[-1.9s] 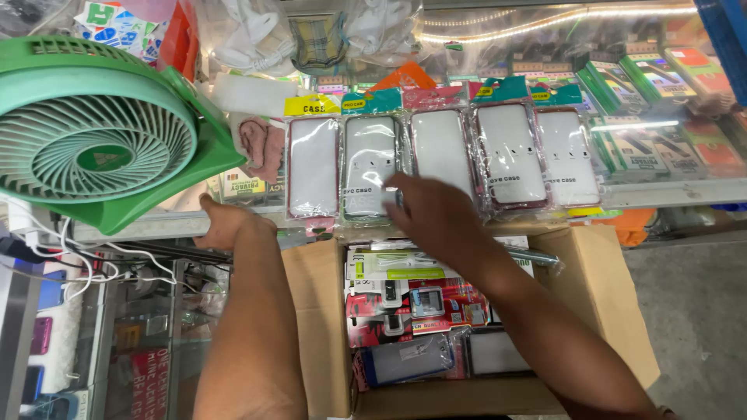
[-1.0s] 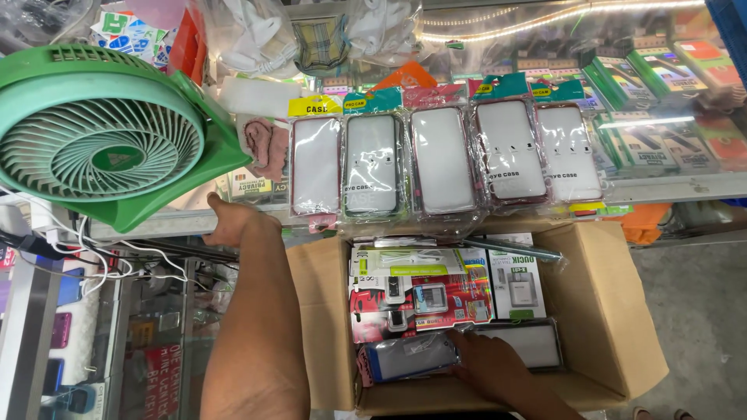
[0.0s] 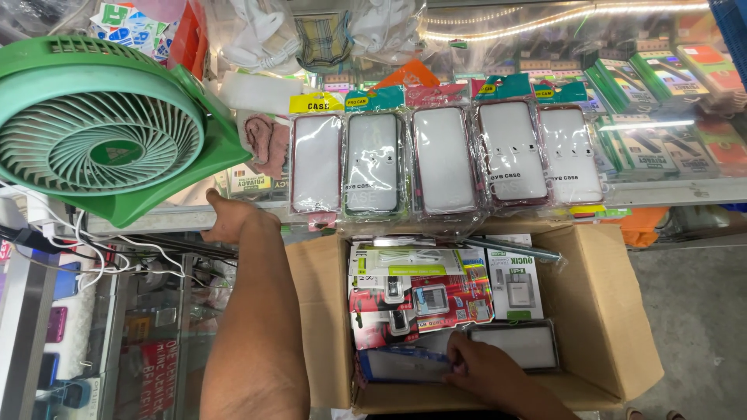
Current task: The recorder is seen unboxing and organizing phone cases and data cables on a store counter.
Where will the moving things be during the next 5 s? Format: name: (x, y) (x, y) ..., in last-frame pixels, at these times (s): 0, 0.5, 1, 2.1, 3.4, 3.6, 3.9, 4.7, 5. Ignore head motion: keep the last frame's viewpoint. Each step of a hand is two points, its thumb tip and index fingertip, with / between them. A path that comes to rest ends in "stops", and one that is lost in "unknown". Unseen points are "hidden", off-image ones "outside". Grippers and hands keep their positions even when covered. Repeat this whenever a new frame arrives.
blue-edged phone case in FASHION packet: (406, 365) (424, 316) (376, 167) (372, 162) stops
clear pale-pink phone case in plastic sleeve: hidden (413, 359) (413, 359) (413, 359) (406, 360) (404, 359) (398, 375) (395, 250) (332, 198)
right hand: (446, 381)/(456, 357) (493, 296)/(487, 277) (398, 223)/(409, 186) (404, 220)/(399, 199) (450, 382)/(447, 342) (449, 369)/(443, 354) (432, 391)/(427, 363) (476, 241)/(472, 230) (386, 237)/(389, 205)

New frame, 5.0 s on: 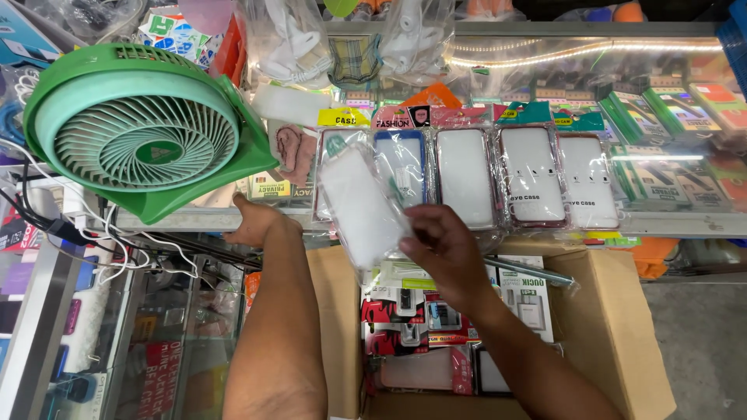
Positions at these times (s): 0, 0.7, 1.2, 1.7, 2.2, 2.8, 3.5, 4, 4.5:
clear pale-pink phone case in plastic sleeve: (362, 204) (340, 176) (338, 178) stops
black-edged phone case with light pink header: (494, 371) (494, 371) (494, 371) (494, 371) (494, 371) (512, 367) (526, 361) (506, 209) (468, 181)
left hand: (235, 192)/(223, 233) (235, 192)/(225, 235) (237, 193)/(225, 234) (237, 193)/(225, 234) (237, 195)/(225, 235) (199, 188)/(196, 224) (230, 191)/(221, 230) (239, 192)/(227, 231) (231, 194)/(220, 234)
right hand: (408, 246)/(413, 215) (361, 222)/(361, 189) (360, 226)/(359, 203) (355, 233)/(356, 209) (352, 239)/(356, 212) (517, 364)/(517, 359) (531, 393)/(525, 368) (515, 194)/(531, 167) (478, 162)/(504, 128)

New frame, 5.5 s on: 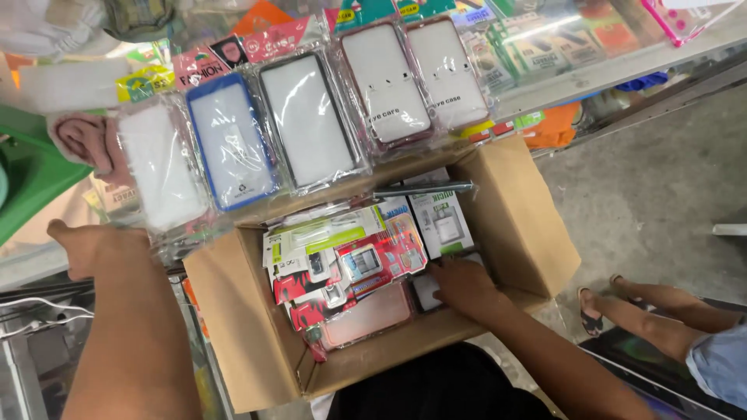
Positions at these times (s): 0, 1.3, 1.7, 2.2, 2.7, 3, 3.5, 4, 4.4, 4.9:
black-edged phone case with hot pink CASE header: (439, 287) (390, 105) (374, 108) (371, 105) (382, 112) stops
peach-pink phone case in plastic sleeve: (365, 316) (365, 316) (365, 316) (365, 316) (365, 316) (362, 321) (335, 343) (297, 346) (86, 179) (148, 166)
left hand: (51, 224)/(80, 245) (46, 228)/(66, 276) (46, 227)/(69, 275) (42, 226)/(65, 273) (51, 225)/(77, 273) (47, 231)/(72, 272) stops
right hand: (439, 299)/(437, 272) (389, 69)/(405, 52) (361, 84)/(376, 37) (349, 107)/(360, 54) (423, 321)/(421, 302) (406, 311)/(413, 284) (388, 357)/(389, 343) (388, 314)/(370, 283) (136, 235)/(110, 226) (163, 248)/(142, 237)

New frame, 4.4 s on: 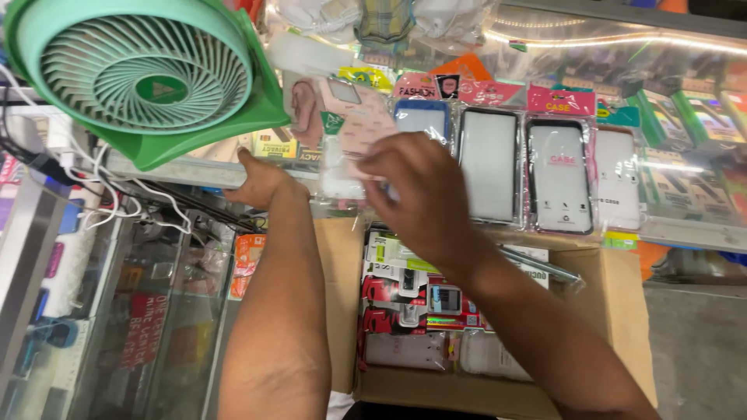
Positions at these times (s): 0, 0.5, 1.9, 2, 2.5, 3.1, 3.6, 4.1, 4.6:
peach-pink phone case in plastic sleeve: (360, 126) (358, 133) (358, 141) (357, 145) (353, 134) (349, 121) stops
left hand: (240, 147)/(223, 188) (241, 145)/(225, 186) (243, 150)/(227, 188) (241, 149)/(224, 190) (237, 149)/(220, 190) (242, 138)/(222, 184) (254, 139)/(233, 183) (238, 123)/(226, 160) (247, 131)/(232, 167)
right hand: (365, 183)/(368, 169) (336, 200)/(330, 184) (362, 196)/(368, 181) (360, 199)/(367, 190) (344, 197)/(350, 178) (503, 348)/(506, 337) (512, 367)/(531, 343) (529, 367)/(537, 333) (557, 368)/(546, 350)

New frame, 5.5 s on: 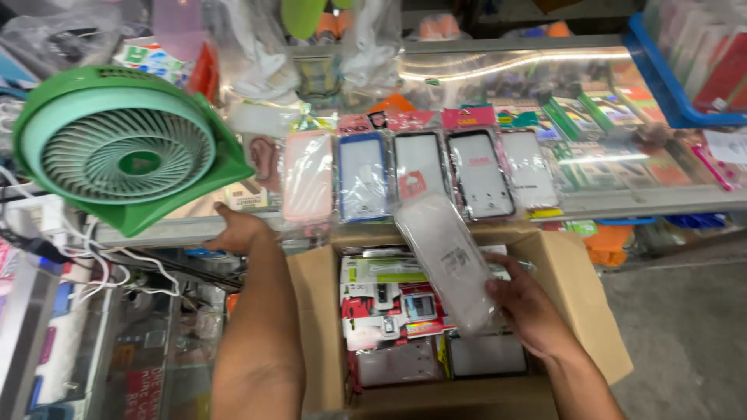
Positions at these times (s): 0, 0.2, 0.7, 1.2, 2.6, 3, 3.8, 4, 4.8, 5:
clear phone case with white label: (449, 259) (393, 201) (303, 172) (294, 173) (301, 176) stops
black-edged phone case with yellow CASE header: (487, 356) (487, 356) (487, 356) hidden (474, 360) (466, 308) (368, 167) (361, 166) (344, 167) (344, 167)
right hand: (488, 282)/(481, 259) (426, 246)/(424, 212) (324, 209)/(322, 190) (310, 214)/(312, 194) (494, 345)/(492, 342) (469, 305)/(476, 293) (377, 156)/(396, 130) (372, 157)/(390, 133) (388, 166)/(404, 152) (394, 285)/(395, 278)

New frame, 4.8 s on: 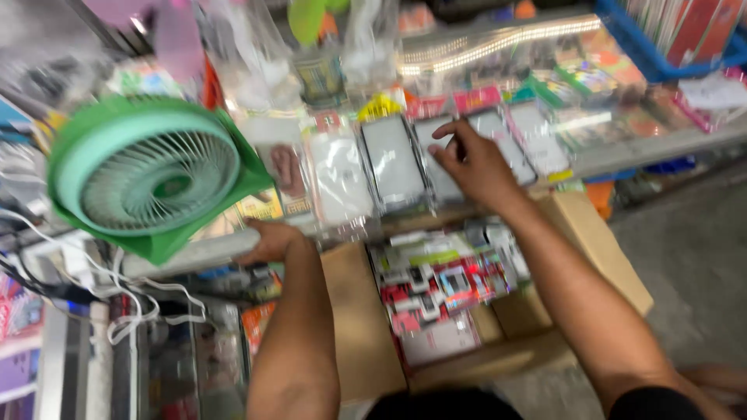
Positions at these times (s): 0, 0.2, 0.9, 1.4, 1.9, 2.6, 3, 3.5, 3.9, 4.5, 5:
pink-edged phone case with hot pink CASE header: (440, 342) (440, 342) (431, 346) (435, 344) (467, 326) (461, 136) (451, 143) stops
right hand: (432, 154)/(444, 139) (454, 269)/(452, 262) (452, 353)/(457, 322) (463, 349)/(455, 323) (496, 325)/(484, 313) (483, 144)/(495, 123) (473, 151)/(486, 130) (468, 158)/(481, 142) (497, 186)/(499, 180) (462, 344)/(475, 334) (459, 341)/(470, 318)

